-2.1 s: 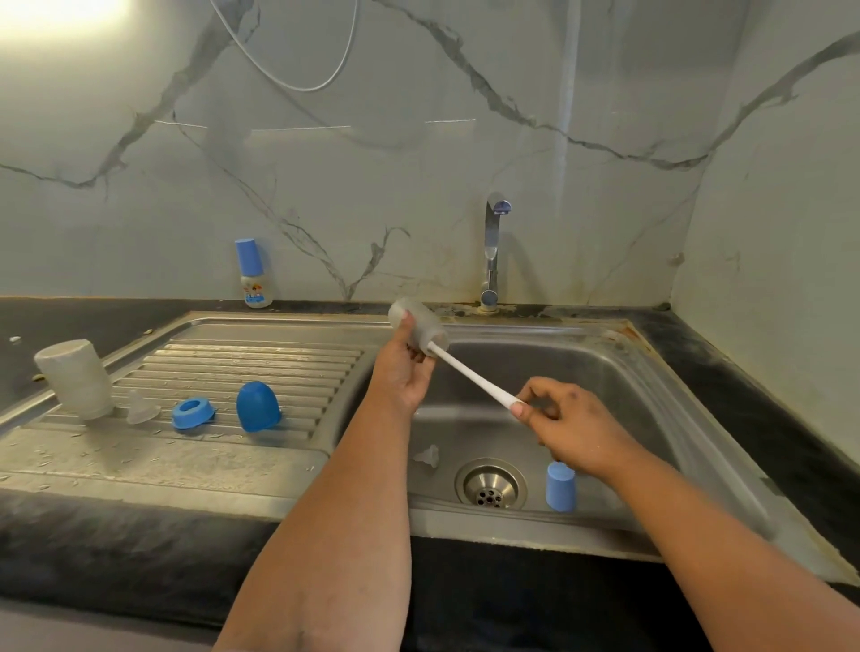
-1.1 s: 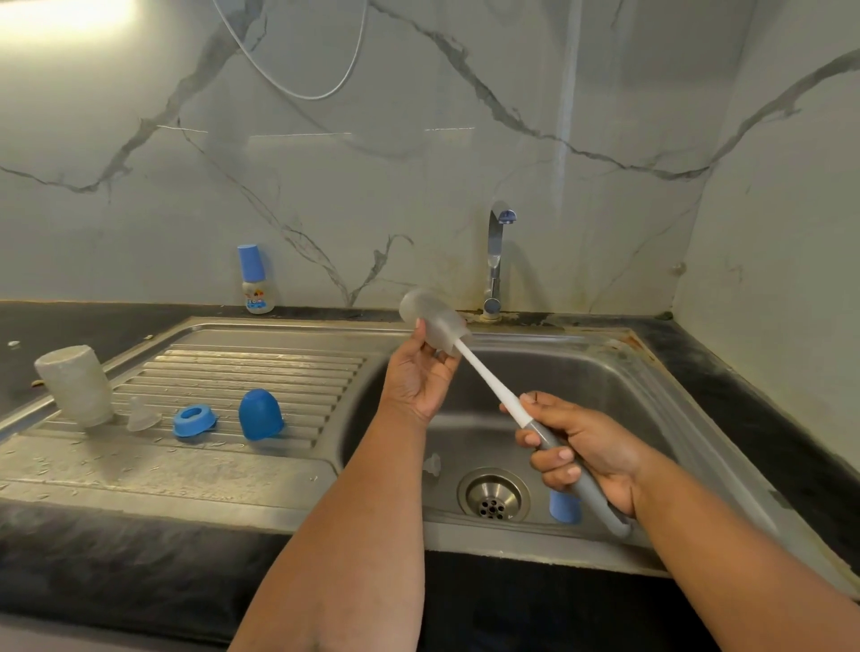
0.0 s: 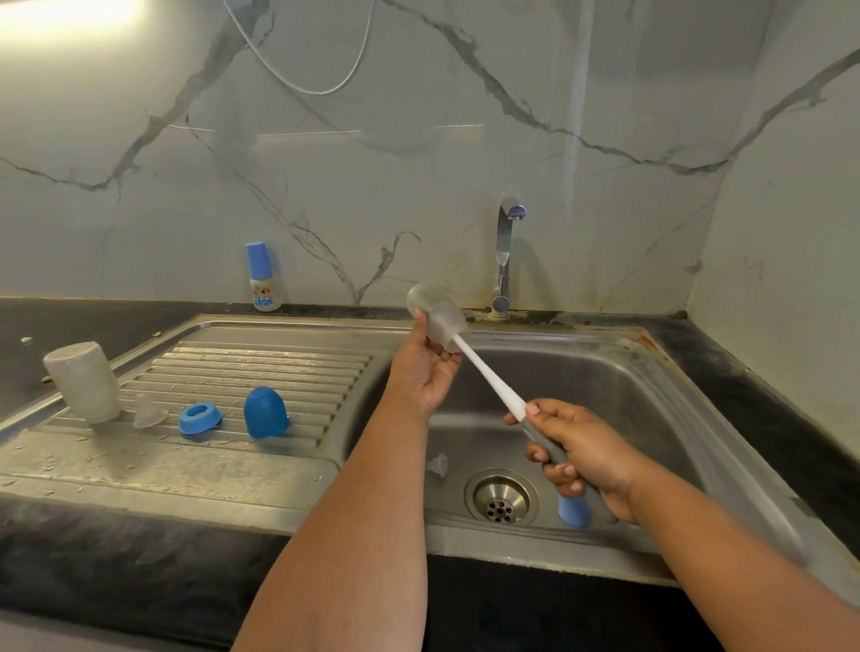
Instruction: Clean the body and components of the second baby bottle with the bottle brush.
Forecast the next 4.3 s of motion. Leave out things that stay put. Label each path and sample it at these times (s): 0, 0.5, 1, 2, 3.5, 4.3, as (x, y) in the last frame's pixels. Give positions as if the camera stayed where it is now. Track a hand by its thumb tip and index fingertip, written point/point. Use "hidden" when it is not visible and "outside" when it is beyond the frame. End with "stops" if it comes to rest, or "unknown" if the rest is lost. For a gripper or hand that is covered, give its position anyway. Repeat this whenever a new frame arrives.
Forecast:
small translucent baby bottle body: (437, 313) (436, 316) (411, 316) (439, 332) (430, 365) (408, 331)
left hand: (426, 311)/(446, 316) (426, 313)/(444, 318) (409, 308)/(424, 314) (440, 321)/(433, 330) (431, 345)/(435, 355) (417, 325)/(412, 331)
right hand: (528, 408)/(503, 421) (520, 407)/(499, 426) (522, 411)/(505, 432) (517, 419)/(497, 378) (549, 408)/(501, 361) (543, 419)/(517, 399)

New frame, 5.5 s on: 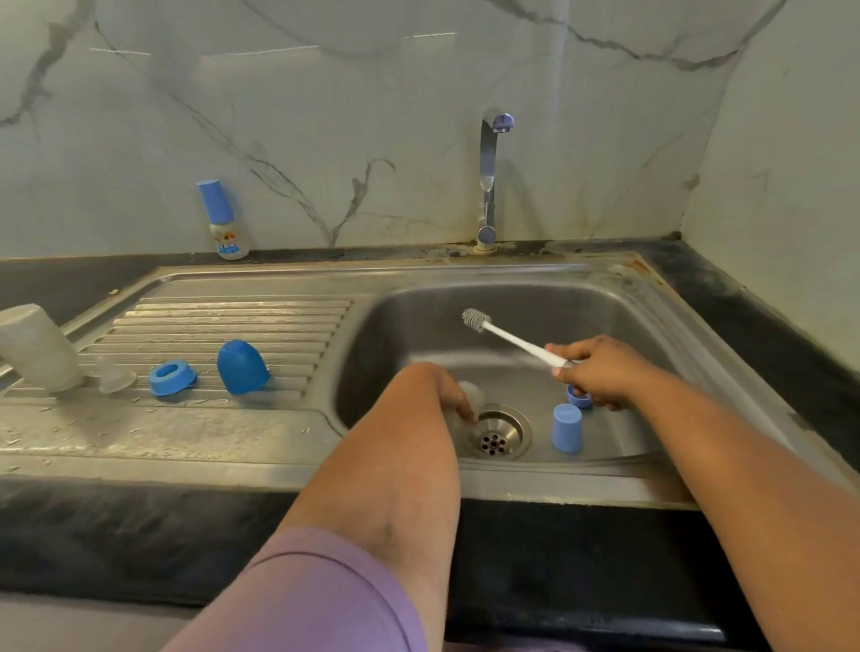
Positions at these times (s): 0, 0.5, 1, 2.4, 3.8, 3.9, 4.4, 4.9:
white and grey bottle brush: (551, 358) (553, 354) (554, 342) (518, 331) (533, 311) (535, 311) (525, 335) (528, 322)
small translucent baby bottle body: (470, 398) (502, 425) stops
clear silicone bottle nipple: hidden hidden (445, 383) (425, 269) (460, 255) (448, 259) (416, 268) (431, 259)
right hand: (554, 367)/(543, 342) (559, 361)/(549, 339) (566, 342)/(557, 328) (528, 337)/(506, 301) (544, 319)/(522, 282) (547, 319)/(526, 284) (539, 341)/(512, 312) (541, 335)/(516, 303)

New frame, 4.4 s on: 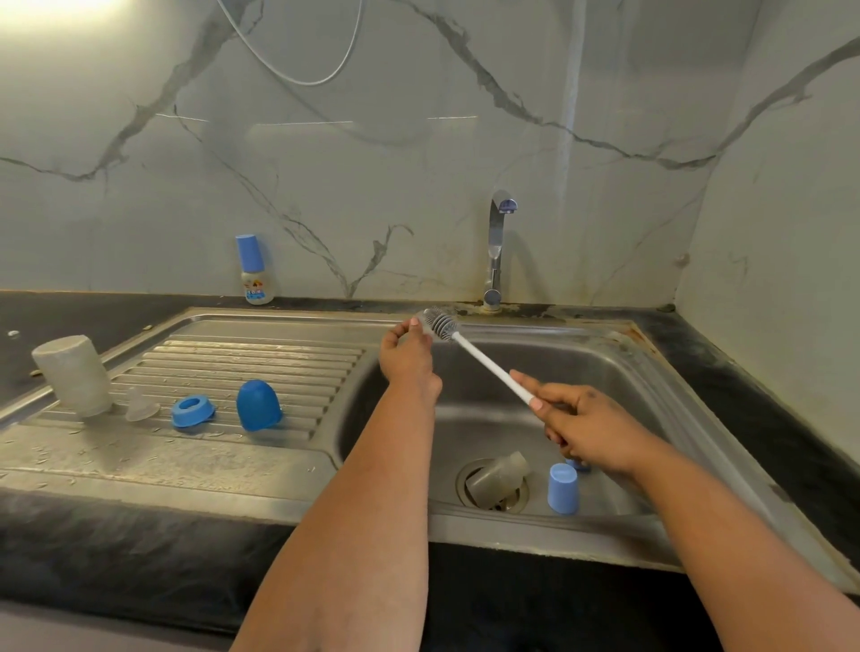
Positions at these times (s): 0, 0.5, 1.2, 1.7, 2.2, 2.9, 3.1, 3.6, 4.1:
white and grey bottle brush: (520, 391) (522, 379) (541, 371) (523, 381) (524, 380) (537, 365) (534, 373) (534, 376) (531, 394)
clear silicone bottle nipple: (425, 324) (439, 317) (461, 332) (453, 323) (452, 322) (463, 311) (458, 316) (456, 325) (444, 337)
left hand: (420, 324)/(417, 325) (435, 321)/(442, 318) (467, 323)/(459, 324) (447, 306)/(461, 313) (451, 319)/(469, 323) (463, 323)/(467, 324) (452, 316)/(456, 315) (459, 330)/(460, 326) (451, 339)/(450, 338)
right hand: (532, 398)/(508, 369) (534, 392)/(513, 362) (548, 378)/(534, 349) (534, 388)/(517, 358) (534, 385)/(518, 356) (545, 374)/(533, 342) (542, 382)/(526, 352) (544, 384)/(525, 353) (543, 403)/(520, 378)

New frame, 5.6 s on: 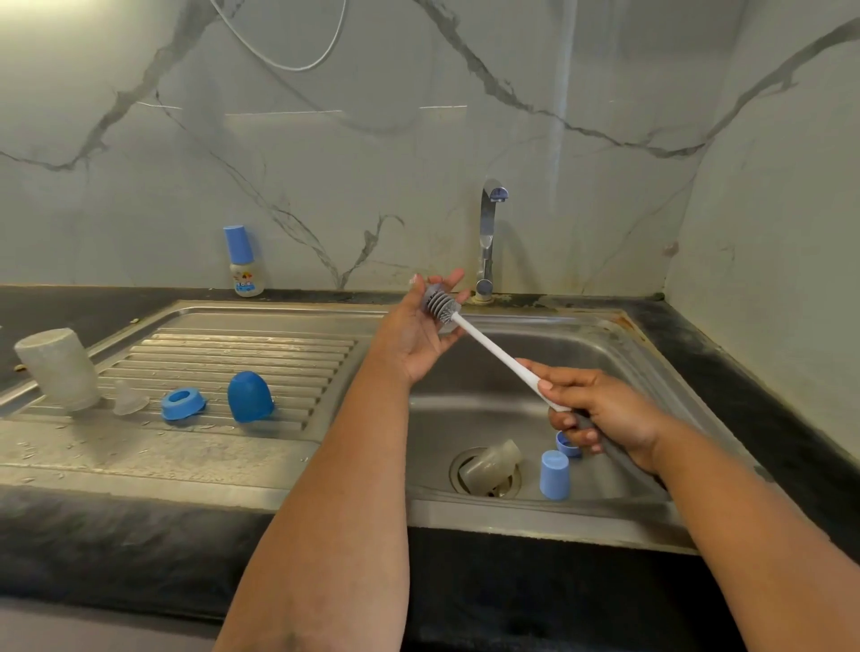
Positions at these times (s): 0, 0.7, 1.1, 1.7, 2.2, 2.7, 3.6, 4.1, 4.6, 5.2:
white and grey bottle brush: (529, 378) (553, 393) (584, 376) (658, 349) (656, 336) (516, 366) (522, 361) stops
periwinkle blue bottle screw ring: (568, 445) (568, 445) (568, 445) (568, 445) (597, 396) (448, 336) (469, 323) (467, 325) (467, 322) (460, 318)
left hand: (424, 280)/(447, 285) (420, 316)/(439, 309) (449, 425)/(437, 422) (586, 434)/(578, 433) (595, 398)/(584, 403) (443, 341)/(437, 338) (466, 327)/(467, 326) (467, 332)/(469, 330) (459, 321)/(464, 324) (458, 329)/(461, 325)
right hand: (538, 388)/(513, 364) (556, 405)/(536, 373) (586, 387)/(575, 360) (658, 359)/(653, 340) (659, 338)/(651, 315) (525, 371)/(509, 346) (532, 363)/(521, 341) (528, 360)/(518, 338) (530, 358)/(520, 332) (533, 364)/(520, 339)

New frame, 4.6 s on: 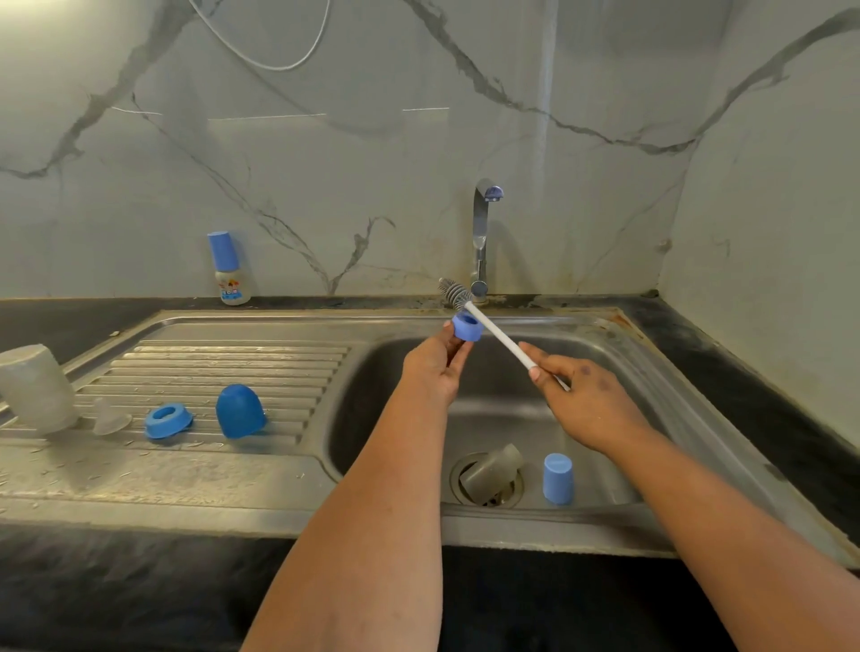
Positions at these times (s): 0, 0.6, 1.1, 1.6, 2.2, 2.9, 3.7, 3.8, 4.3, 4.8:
white and grey bottle brush: (524, 359) (526, 363) (533, 362) (539, 358) (528, 370) (555, 365) (547, 377) (550, 372) (536, 380) (517, 377)
periwinkle blue bottle screw ring: (466, 327) (459, 322) (462, 326) (474, 322) (450, 326) (448, 334) (415, 324) (426, 325) (439, 339) (413, 347)
left hand: (457, 326)/(461, 328) (456, 334)/(458, 330) (459, 328)/(459, 330) (466, 320)/(451, 317) (444, 322)/(444, 323) (464, 341)/(444, 324) (408, 316)/(415, 328) (422, 316)/(426, 326) (440, 323)/(432, 334) (418, 322)/(425, 339)
right hand: (533, 362)/(520, 335) (536, 368)/(521, 342) (543, 364)/(529, 339) (546, 358)/(535, 335) (539, 377)/(517, 357) (563, 369)/(545, 346) (553, 388)/(535, 363) (555, 382)/(538, 358) (547, 381)/(532, 361) (530, 383)/(508, 358)

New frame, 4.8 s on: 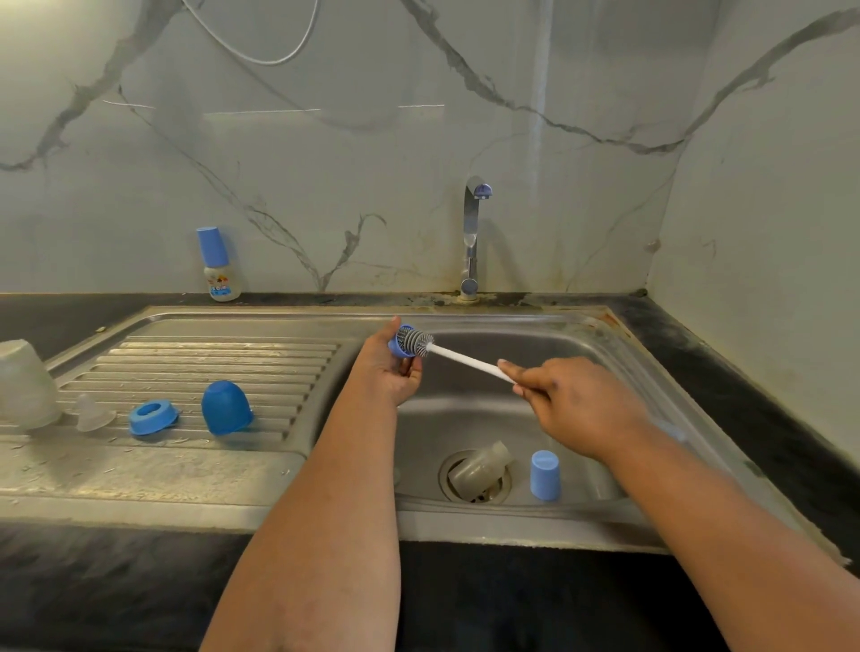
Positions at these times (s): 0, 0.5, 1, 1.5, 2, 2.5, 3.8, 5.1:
white and grey bottle brush: (503, 374) (496, 379) (488, 387) (519, 364) (516, 362) (511, 367) (514, 361) (507, 378)
periwinkle blue bottle screw ring: (400, 343) (402, 325) (408, 337) (409, 328) (447, 330) (439, 334) (435, 315) (417, 342)
left hand: (406, 318)/(413, 335) (395, 306)/(411, 322) (411, 325)/(411, 327) (398, 320)/(414, 323) (430, 305)/(448, 322) (424, 324)/(444, 327) (420, 303)/(431, 309) (416, 324)/(422, 342)
right hand: (516, 379)/(495, 355) (508, 383)/(490, 367) (496, 388)/(474, 368) (526, 368)/(506, 341) (520, 364)/(505, 335) (514, 373)/(496, 344) (525, 371)/(505, 345) (522, 384)/(498, 361)

